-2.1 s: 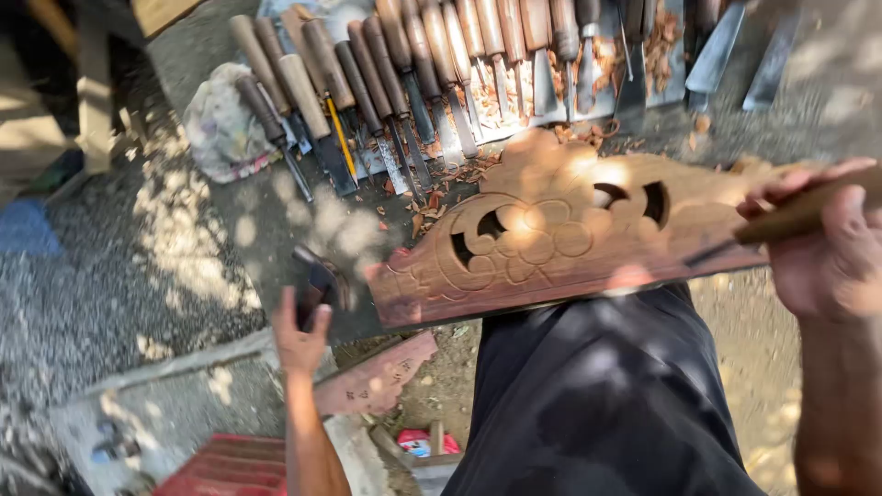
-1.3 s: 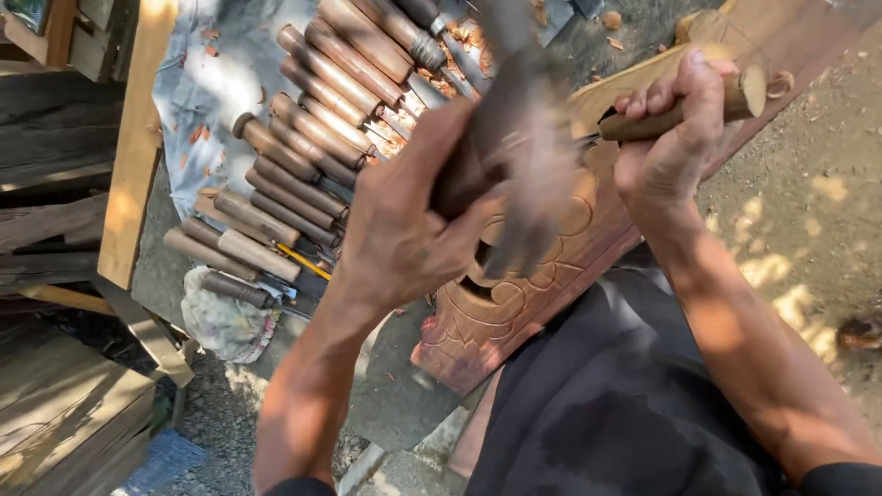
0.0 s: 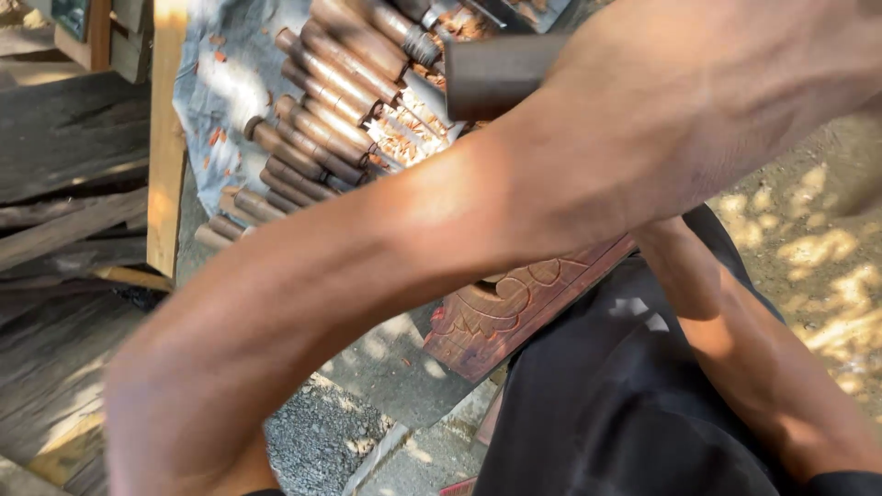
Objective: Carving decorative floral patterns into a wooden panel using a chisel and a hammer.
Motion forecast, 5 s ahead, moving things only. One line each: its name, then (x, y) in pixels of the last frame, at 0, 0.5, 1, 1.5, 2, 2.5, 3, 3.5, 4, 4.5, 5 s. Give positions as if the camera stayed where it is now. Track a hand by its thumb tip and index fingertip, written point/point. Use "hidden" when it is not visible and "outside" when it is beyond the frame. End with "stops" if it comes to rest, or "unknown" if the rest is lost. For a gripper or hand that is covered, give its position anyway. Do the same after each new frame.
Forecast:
claw hammer with dark wooden handle: (503, 77) (423, 138) (388, 130) (668, 78) (634, 87) (601, 95) (569, 95) (539, 95) (609, 114) (486, 114) (434, 114)
carving chisel with round wooden handle: hidden (680, 67) (660, 83) (608, 113) (605, 113) (577, 154) (574, 114) (573, 121) (662, 55) hidden hidden
left hand: (719, 154)/(747, 123) (655, 61)/outside (679, 92)/(687, 46) (635, 128)/(642, 95) (626, 142)/(631, 99) (568, 144)/(579, 93) (534, 98)/(533, 65) (516, 149)/(520, 70) (557, 164)/(610, 124) (698, 142)/(702, 110) (498, 86)/(491, 64)
right hand: (619, 128)/(660, 81) (581, 129)/(637, 71) (626, 72)/(642, 35) (624, 44)/(617, 36) (623, 97)/(597, 52) (568, 113)/(550, 101) (545, 67)/(557, 91) (544, 100)/(570, 114) outside (706, 24)/(691, 31) (719, 94)/(718, 88)

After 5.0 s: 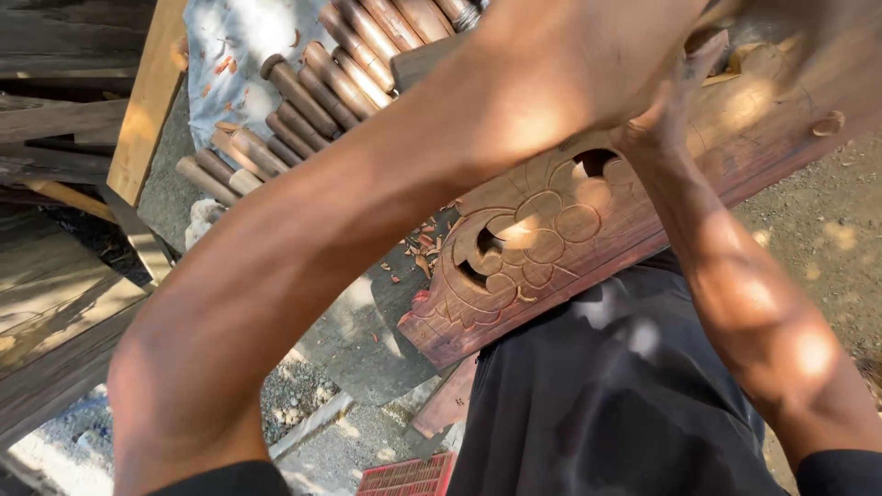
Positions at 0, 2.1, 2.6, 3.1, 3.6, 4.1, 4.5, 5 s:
claw hammer with dark wooden handle: (430, 66) hidden outside (555, 6) (525, 16) (365, 178) (424, 241) (449, 176)
carving chisel with round wooden handle: hidden (584, 52) (560, 96) (561, 69) (559, 80) (732, 32) (571, 98) (582, 104)
right hand: (690, 115)/(690, 112) outside/(589, 30) (551, 26)/(544, 43) (543, 27)/(542, 45) (539, 41)/(543, 49) outside/(738, 13) (509, 99)/(538, 107) (524, 113)/(546, 119)

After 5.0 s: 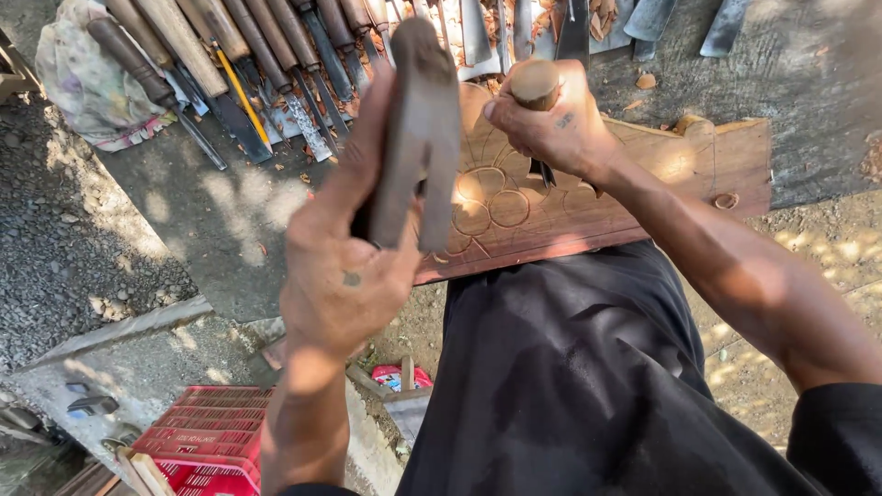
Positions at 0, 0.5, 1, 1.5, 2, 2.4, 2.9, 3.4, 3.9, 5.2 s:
claw hammer with dark wooden handle: (409, 152) (473, 43) (640, 64) (747, 65) (790, 103) (879, 88) (687, 174) (646, 144) (327, 250) outside
carving chisel with round wooden handle: (539, 121) (548, 124) (587, 146) (604, 148) hidden hidden hidden (742, 278) (454, 315) (401, 323)
left hand: (418, 184)/(367, 72) (481, 92)/(498, 17) (558, 92)/(646, 16) (665, 123)/(753, 21) (742, 133)/(767, 46) (745, 95)/(878, 21) (755, 221)/(839, 131) (667, 223)/(710, 65) (356, 270)/(315, 212) (433, 443)/(422, 451)
right hand: (487, 108)/(504, 122) (502, 114)/(526, 133) (569, 80)/(566, 91) (621, 97)/(639, 83) (595, 121)/(635, 94) (604, 163)/(610, 128) (599, 188)/(611, 151) (758, 236)/(743, 288) (449, 326)/(422, 276) (401, 350)/(386, 339)

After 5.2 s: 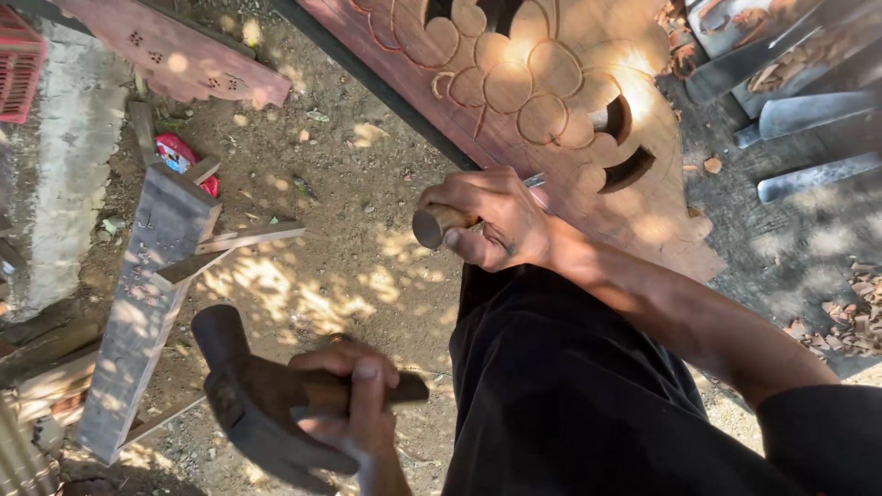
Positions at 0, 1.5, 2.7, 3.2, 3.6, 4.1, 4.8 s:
claw hammer with dark wooden handle: (296, 400) (445, 330) (518, 392) (541, 353) (438, 338) (400, 318) (441, 387)
carving chisel with round wooden handle: (475, 211) (498, 241) (534, 242) (545, 231) (551, 278) (456, 327) (532, 260)
left hand: (374, 355)/(350, 353) (463, 325)/(453, 333) (519, 327)/(499, 327) (542, 343)/(516, 321) (446, 343)/(427, 335) (412, 333)/(400, 340) (460, 400)/(446, 408)
right hand: (449, 238)/(427, 204) (457, 258)/(481, 260) (508, 294)/(533, 274) (524, 289)/(546, 271) (508, 311)/(545, 324) (434, 343)/(438, 339) (547, 321)/(563, 298)

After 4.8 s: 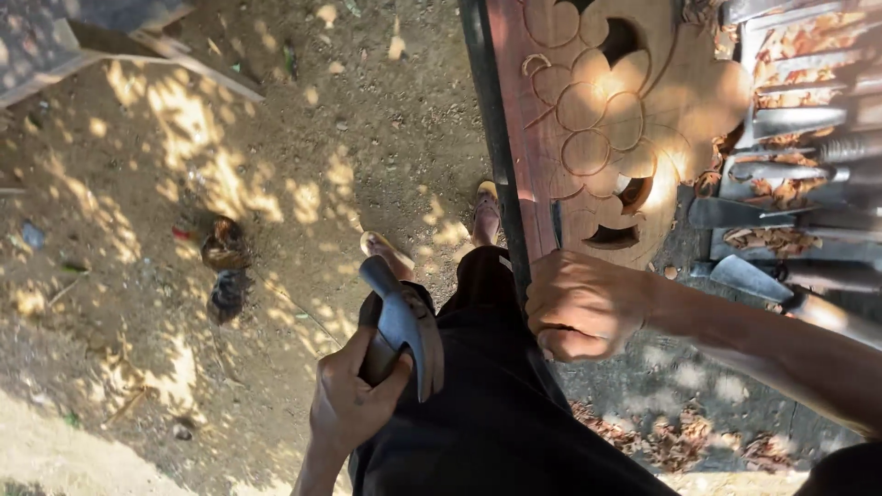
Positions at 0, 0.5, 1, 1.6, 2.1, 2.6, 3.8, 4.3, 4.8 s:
claw hammer with dark wooden handle: (393, 338) (444, 386) (519, 384) (513, 345) (488, 410) (485, 363) (476, 265) (404, 205) (372, 159)
carving chisel with round wooden handle: (562, 282) (568, 286) (558, 289) (551, 266) (544, 257) (545, 252) (553, 206) (520, 253) (535, 203)
left hand: (405, 358)/(387, 358) (449, 403)/(428, 393) (505, 373)/(497, 384) (505, 354)/(501, 354) (499, 336)/(485, 342) (487, 346)/(479, 336) (491, 259)/(478, 256) (429, 237)/(422, 212) (390, 187)/(381, 186)
right hand: (546, 340)/(564, 328) (554, 343)/(563, 335) (546, 337)/(568, 324) (520, 310)/(548, 307) (513, 287)/(524, 285) (513, 269)/(522, 268) (517, 202)/(532, 214) (495, 224)/(484, 252) (500, 183)/(499, 208)

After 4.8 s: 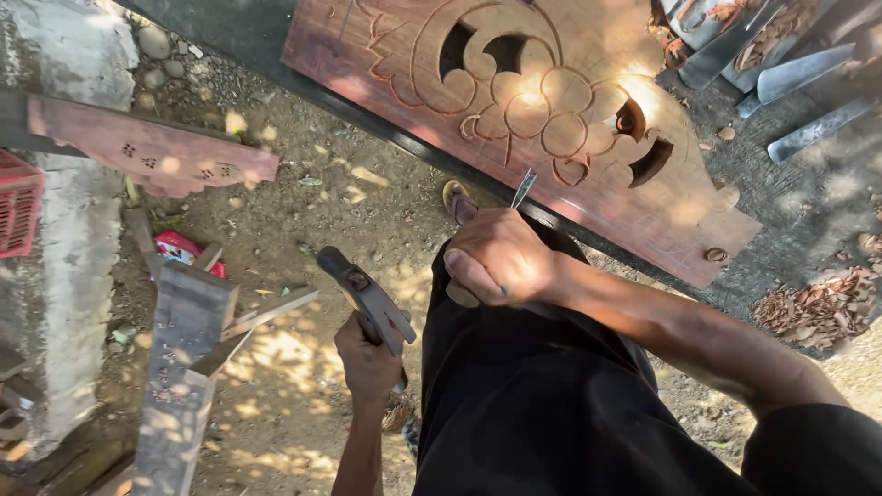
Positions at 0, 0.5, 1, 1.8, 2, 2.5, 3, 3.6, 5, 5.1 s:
claw hammer with dark wooden handle: (369, 310) (392, 313) (455, 303) (365, 370) (427, 288) (435, 266) (422, 270) (496, 216) outside outside
carving chisel with round wooden handle: (492, 245) (499, 239) (499, 225) (497, 217) (500, 213) (504, 200) (502, 195) (817, 225) hidden hidden
left hand: (399, 315)/(392, 320) (425, 325)/(419, 320) (458, 311)/(442, 313) (437, 314)/(427, 325) (460, 294)/(448, 294) (455, 282)/(446, 291) (455, 279)/(444, 280) (513, 234)/(507, 222) outside outside
right hand: (453, 260)/(472, 272) (464, 250)/(480, 262) (474, 227)/(474, 250) (463, 217)/(470, 242) (465, 209)/(472, 233) (465, 197)/(473, 222) (460, 200)/(475, 216) (815, 215)/(825, 208) outside outside

